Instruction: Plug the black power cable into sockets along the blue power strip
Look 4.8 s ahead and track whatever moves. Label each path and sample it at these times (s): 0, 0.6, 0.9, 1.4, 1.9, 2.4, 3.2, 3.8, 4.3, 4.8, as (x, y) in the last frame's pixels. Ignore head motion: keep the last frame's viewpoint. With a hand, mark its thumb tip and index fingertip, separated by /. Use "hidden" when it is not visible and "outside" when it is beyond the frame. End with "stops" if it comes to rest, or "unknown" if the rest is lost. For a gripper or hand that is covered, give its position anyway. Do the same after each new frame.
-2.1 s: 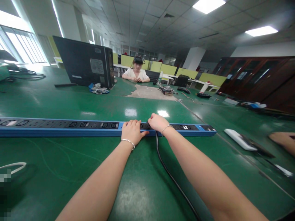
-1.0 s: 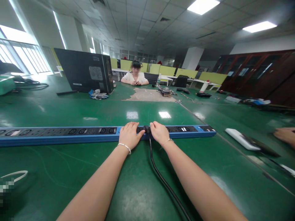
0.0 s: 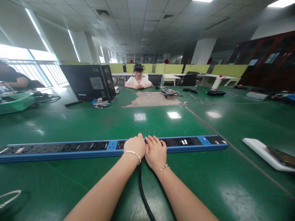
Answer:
black power cable with plug: (141, 183) (140, 181) (140, 184) (141, 190) (142, 178) (83, 189) (101, 198) (101, 200) (93, 186) (72, 204)
left hand: (142, 142)/(140, 140) (142, 141)/(140, 143) (142, 141)/(139, 143) (142, 143)/(140, 143) (140, 138)/(139, 134) (101, 140)/(101, 138) (113, 143)/(111, 143) (114, 144)/(112, 143) (88, 126)/(87, 123) (79, 143)/(78, 142)
right hand: (148, 144)/(145, 138) (148, 144)/(145, 139) (147, 145)/(145, 139) (148, 144)/(145, 139) (147, 144)/(145, 139) (147, 144)/(145, 138) (148, 144)/(145, 138) (139, 150)/(138, 141) stops

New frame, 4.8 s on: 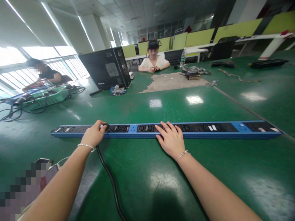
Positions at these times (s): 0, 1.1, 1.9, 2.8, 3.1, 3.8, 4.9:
black power cable with plug: (107, 170) (112, 176) hidden (124, 172) (124, 172) (126, 174) (146, 169)
right hand: (158, 135)/(156, 127) (158, 135)/(156, 127) (158, 134)/(156, 127) (158, 134)/(157, 126) (158, 134)/(159, 123) (174, 130)/(171, 121) (173, 129)/(171, 121)

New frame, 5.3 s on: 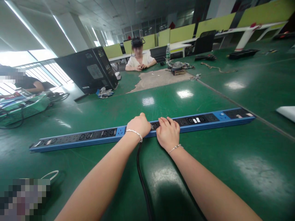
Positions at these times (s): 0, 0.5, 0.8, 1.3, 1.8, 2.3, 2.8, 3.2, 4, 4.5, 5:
black power cable with plug: (140, 173) (143, 172) (143, 169) (145, 174) (148, 173) (163, 164) (208, 171) (208, 177) (206, 180) (241, 184) (251, 183)
left hand: (146, 122)/(144, 121) (147, 124)/(145, 124) (136, 129)/(133, 122) (139, 136)/(133, 124) (139, 135)/(134, 124) stops
right hand: (160, 126)/(159, 119) (156, 128)/(152, 122) (142, 129)/(144, 123) (144, 127)/(144, 126) (144, 126)/(146, 124) (159, 108)/(162, 104) (186, 117)/(192, 117) (183, 119)/(190, 119) (181, 120)/(188, 120) (211, 106)/(219, 107) (215, 113)/(222, 113)

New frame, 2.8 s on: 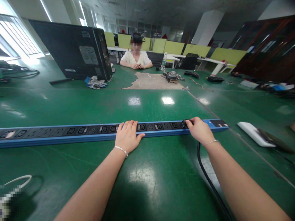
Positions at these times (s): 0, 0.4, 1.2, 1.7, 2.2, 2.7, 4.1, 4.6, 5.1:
black power cable with plug: (202, 167) (202, 172) (200, 175) (224, 176) (226, 175) (226, 175) (227, 176) (224, 171) (235, 170)
right hand: (187, 121)/(190, 122) (184, 122)/(188, 123) (182, 124)/(187, 123) (208, 114)/(211, 116) (206, 121)/(210, 122) (207, 121)/(209, 122) (205, 122)/(208, 124) (207, 120)/(210, 124) (219, 117)/(220, 122)

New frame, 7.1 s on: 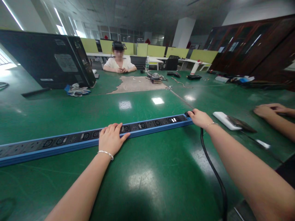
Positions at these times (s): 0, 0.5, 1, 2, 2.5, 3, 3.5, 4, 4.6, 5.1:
black power cable with plug: (210, 163) (206, 162) (207, 163) (210, 156) (190, 163) (186, 164) (186, 168) (186, 170) (178, 165) (163, 169)
right hand: (188, 113)/(190, 116) (185, 114)/(188, 117) (182, 116)/(186, 118) (194, 105)/(197, 110) (168, 116)/(172, 122) (165, 118)/(169, 122) (164, 120)/(168, 122) (164, 120)/(168, 122) (157, 114)/(161, 119) (135, 122)/(137, 123)

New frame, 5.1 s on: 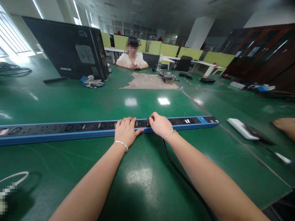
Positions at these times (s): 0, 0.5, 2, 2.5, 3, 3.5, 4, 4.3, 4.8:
black power cable with plug: (176, 168) (171, 167) (162, 165) (158, 153) (114, 169) (117, 171) (122, 172) (122, 173) (123, 171)
left hand: (143, 129)/(136, 119) (142, 129)/(136, 119) (151, 120)/(148, 120) (152, 99)/(145, 97) (121, 120)/(117, 121) (123, 121)/(118, 121) (125, 122)/(120, 122) stops
right hand: (150, 118)/(151, 119) (148, 118)/(150, 120) (160, 123)/(157, 117) stops

